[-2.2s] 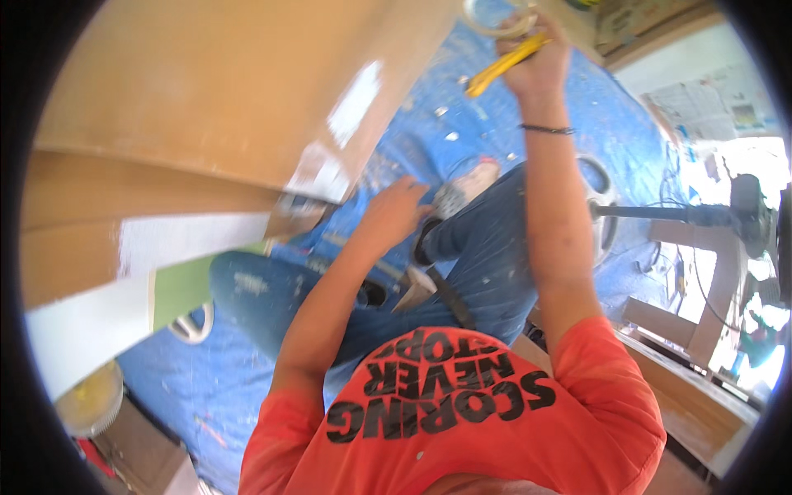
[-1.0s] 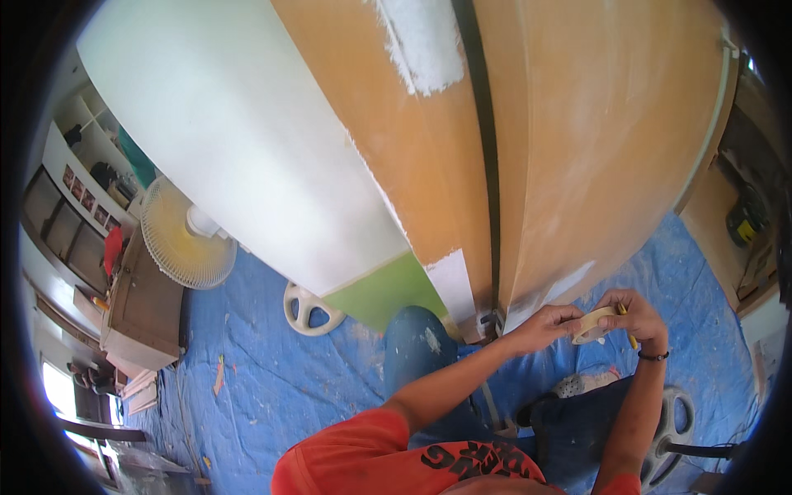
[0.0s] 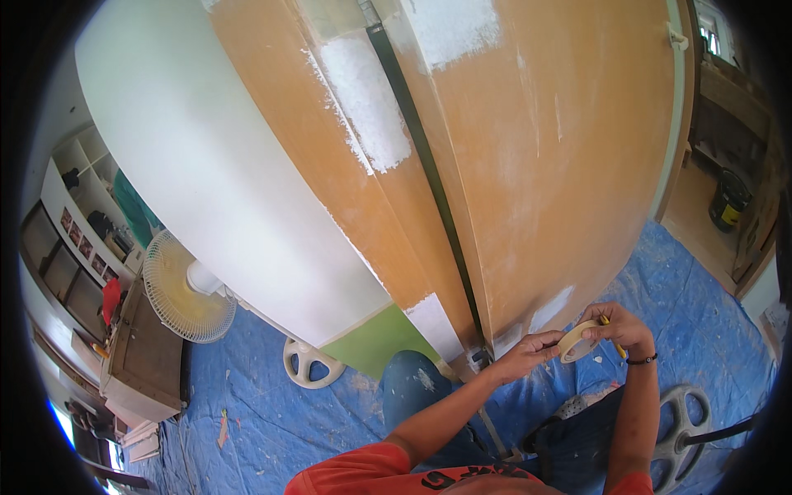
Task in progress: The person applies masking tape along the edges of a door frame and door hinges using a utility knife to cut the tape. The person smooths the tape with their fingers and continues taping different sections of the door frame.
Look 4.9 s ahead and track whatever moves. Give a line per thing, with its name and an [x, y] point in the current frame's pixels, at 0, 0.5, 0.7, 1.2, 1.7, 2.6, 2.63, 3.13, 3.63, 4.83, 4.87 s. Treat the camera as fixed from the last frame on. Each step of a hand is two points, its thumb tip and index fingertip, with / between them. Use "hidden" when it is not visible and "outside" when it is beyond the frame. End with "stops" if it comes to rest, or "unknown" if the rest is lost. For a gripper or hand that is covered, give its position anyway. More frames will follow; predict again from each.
roll of beige masking tape: [578, 342] [578, 341] [579, 341] [581, 336] [579, 346] [558, 337] [557, 337] [552, 334] [560, 314] stops
yellow utility knife: [614, 338] [614, 338] [614, 338] [610, 341] [604, 351] [591, 363] [591, 364] [586, 366] [581, 355] [576, 360] [576, 360]
left hand: [560, 351]/[572, 339] [561, 348]/[572, 340] [561, 347]/[572, 341] [570, 342]/[576, 336] [575, 354]/[573, 351] [546, 335]/[548, 312] [545, 334]/[547, 311] [543, 332]/[544, 311] [552, 340]/[548, 311] [554, 341]/[552, 329] [554, 340]/[552, 329]
right hand: [581, 336]/[579, 330] [581, 333]/[579, 329] [581, 333]/[579, 329] [590, 318]/[587, 318] [590, 328]/[583, 335] [567, 324]/[558, 333] [566, 326]/[557, 334] [558, 331]/[552, 334] [565, 314]/[560, 317] stops

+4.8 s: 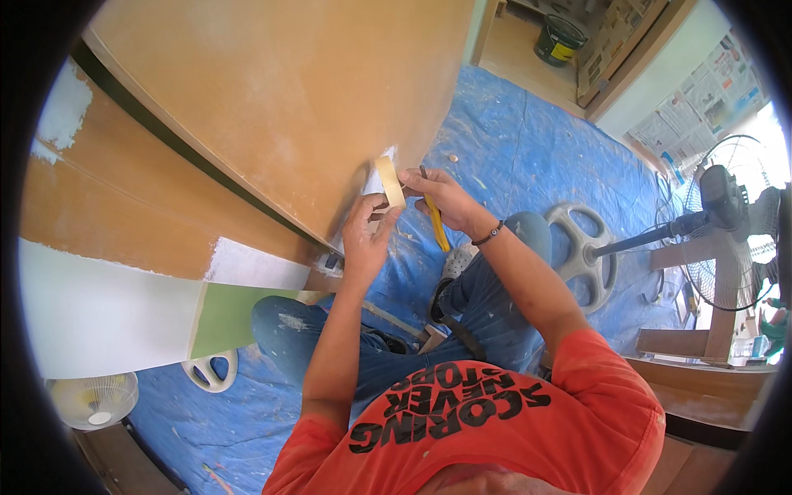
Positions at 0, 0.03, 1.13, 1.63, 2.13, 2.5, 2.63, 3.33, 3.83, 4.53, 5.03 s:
roll of beige masking tape: [389, 182] [389, 182] [382, 180] [394, 179] [419, 226] [403, 264] [401, 279] [608, 50] [668, 45] [663, 16] [662, 11]
yellow utility knife: [434, 218] [434, 218] [440, 203] [439, 182] [473, 206] [454, 201] [447, 197] [654, 116] [688, 72] [679, 37] hidden
left hand: [399, 209]/[390, 198] [398, 208]/[390, 198] [396, 205]/[387, 196] [401, 202]/[392, 194] [415, 230]/[413, 226] [403, 264]/[398, 265] [405, 275]/[399, 279] [627, 65]/[603, 57] outside unknown
right hand: [401, 173]/[389, 183] [401, 172]/[389, 182] [395, 188]/[395, 177] [410, 182]/[415, 177] [435, 159]/[447, 149] [427, 186]/[434, 186] [433, 190]/[443, 197] [620, 47]/[604, 67] [664, 34]/[662, 48] [661, 12]/[661, 20] [659, 5]/[659, 13]

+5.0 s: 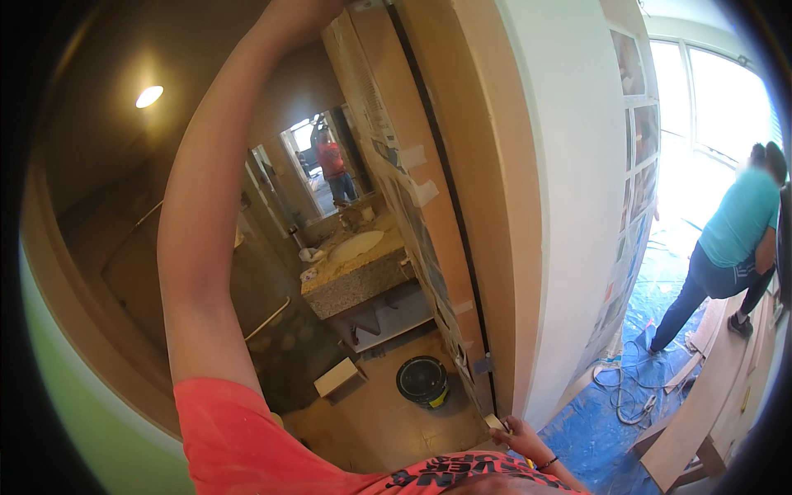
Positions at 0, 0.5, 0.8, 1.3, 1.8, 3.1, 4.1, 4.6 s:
roll of beige masking tape: [497, 426] [500, 427] [502, 424] [502, 427] [504, 428] [436, 365] [486, 381] [490, 371]
yellow utility knife: hidden hidden hidden hidden hidden [444, 410] [514, 431] [512, 430]
left hand: outside outside outside outside outside [342, 163]/[346, 143] [476, 416]/[480, 398] [479, 404]/[480, 390]
right hand: [490, 432]/[496, 432] [492, 432]/[499, 435] [495, 430]/[503, 431] [496, 432]/[501, 433] [497, 433]/[504, 434] [435, 377]/[438, 370] [486, 408]/[500, 390] [492, 400]/[505, 391]

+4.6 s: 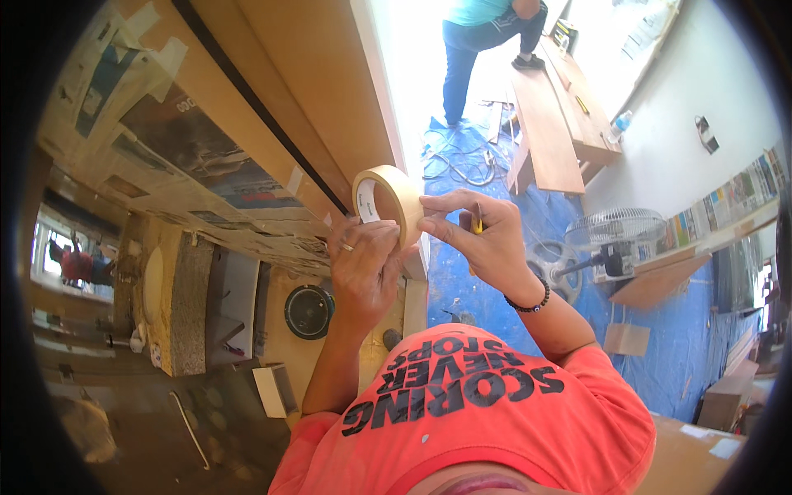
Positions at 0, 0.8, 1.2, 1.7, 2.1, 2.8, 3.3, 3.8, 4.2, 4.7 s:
roll of beige masking tape: [387, 208] [379, 214] [354, 196] [170, 6] hidden hidden hidden hidden hidden hidden
yellow utility knife: [476, 226] [454, 253] [448, 190] hidden hidden hidden hidden hidden hidden hidden
left hand: [411, 249]/[399, 234] [406, 248]/[392, 232] [405, 235]/[369, 208] unknown
right hand: [425, 225]/[424, 208] [425, 232]/[434, 222] [386, 190]/[402, 176] unknown

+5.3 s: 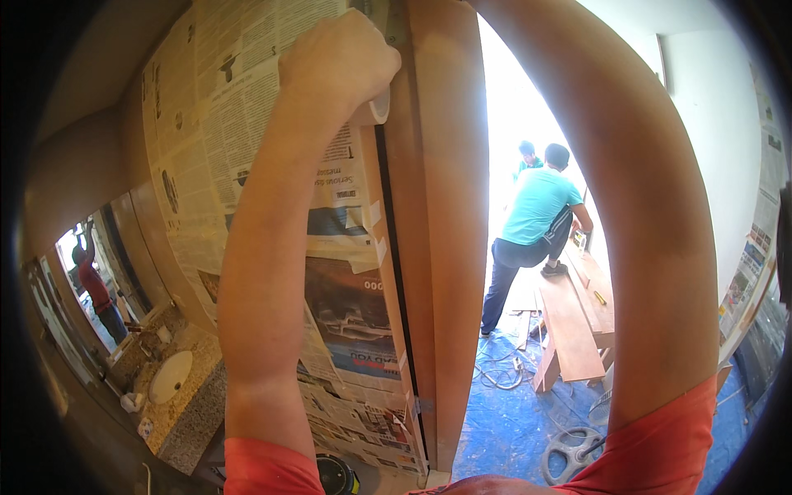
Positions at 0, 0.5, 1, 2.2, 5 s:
roll of beige masking tape: [374, 101] [372, 106] [371, 109] [375, 138] hidden
left hand: [372, 57]/[366, 43] [373, 59]/[364, 57] [369, 60]/[360, 49] [371, 92]/[364, 80] outside
right hand: outside outside outside outside [611, 309]/[608, 309]

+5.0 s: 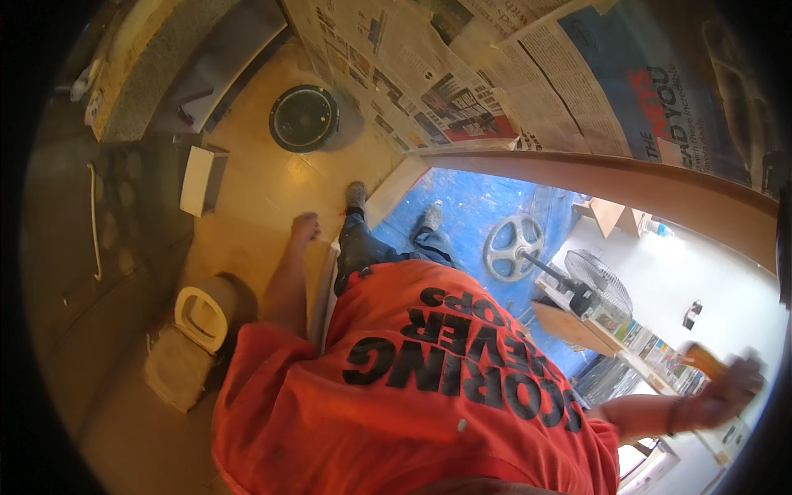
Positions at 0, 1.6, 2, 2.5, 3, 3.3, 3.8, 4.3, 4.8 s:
yellow utility knife: [703, 360] hidden [511, 368] [520, 339] [555, 284] [593, 298] hidden hidden hidden
dark green lidded paint bucket: [304, 119] [356, 174] [429, 231] [417, 229] [417, 229] hidden hidden hidden hidden
left hand: [314, 213]/[316, 217] [342, 191]/[339, 195] [405, 236]/[392, 228] [401, 235]/[393, 227] [551, 274]/[548, 251] [599, 309]/[588, 278] unknown
right hand: [723, 356]/[722, 348] [486, 347]/[485, 348] [504, 338]/[505, 339] [515, 307]/[512, 305] [597, 246]/[572, 235] [694, 347]/[725, 259] unknown

